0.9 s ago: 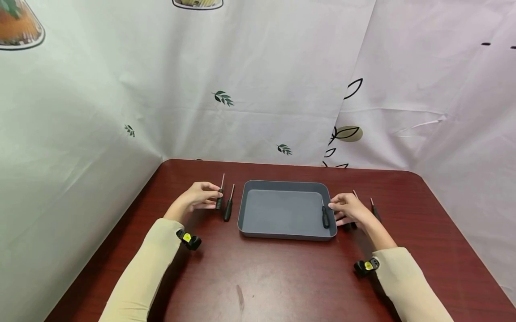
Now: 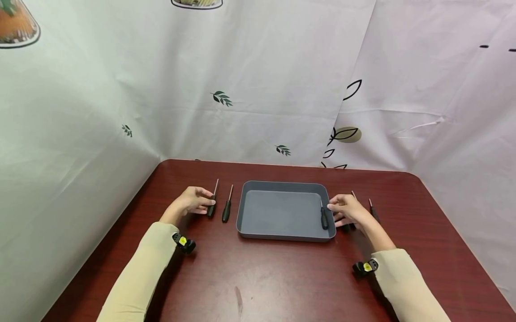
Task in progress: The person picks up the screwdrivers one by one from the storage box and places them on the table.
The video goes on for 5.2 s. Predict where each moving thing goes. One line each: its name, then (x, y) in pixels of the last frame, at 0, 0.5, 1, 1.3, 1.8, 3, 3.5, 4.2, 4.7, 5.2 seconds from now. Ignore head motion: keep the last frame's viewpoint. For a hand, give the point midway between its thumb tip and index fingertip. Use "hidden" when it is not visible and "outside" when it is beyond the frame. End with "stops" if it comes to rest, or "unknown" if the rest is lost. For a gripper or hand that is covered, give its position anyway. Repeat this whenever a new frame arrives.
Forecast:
left hand: (207, 201) (208, 204) (207, 204) (208, 203) (208, 199) (250, 196) (266, 199) (282, 203) (295, 204) (306, 208)

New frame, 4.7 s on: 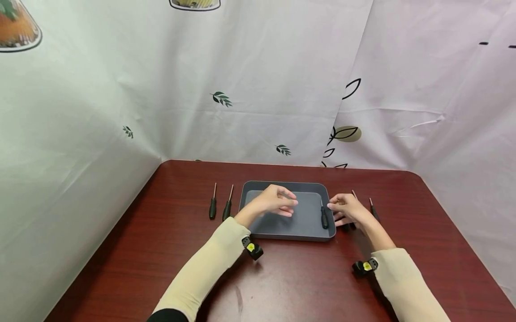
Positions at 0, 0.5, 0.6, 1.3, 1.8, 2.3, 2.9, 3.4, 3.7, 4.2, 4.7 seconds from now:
left hand: (294, 203) (306, 208) (307, 208) (317, 213) (322, 217) stops

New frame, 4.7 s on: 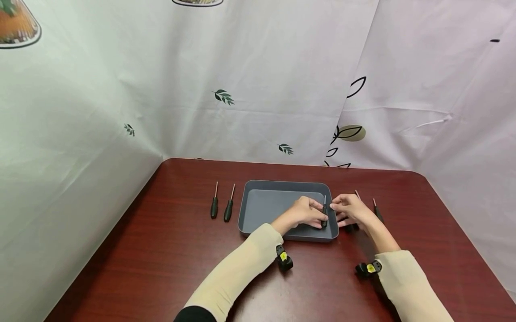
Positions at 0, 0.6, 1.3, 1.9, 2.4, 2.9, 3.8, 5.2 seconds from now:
short black-handled screwdriver: (325, 212) (319, 209) (306, 205) (295, 201) (287, 200) (278, 197) (257, 195) (218, 195)
left hand: (326, 217) (320, 213) (306, 208) (294, 205) (285, 202) (275, 199) (253, 197) (212, 196)

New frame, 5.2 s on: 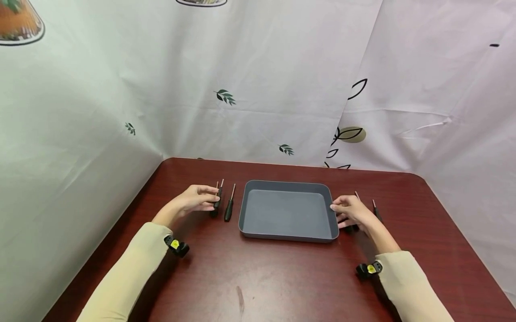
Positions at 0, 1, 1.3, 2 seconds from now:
short black-handled screwdriver: (218, 195) (203, 196) stops
left hand: (212, 196) (197, 197) stops

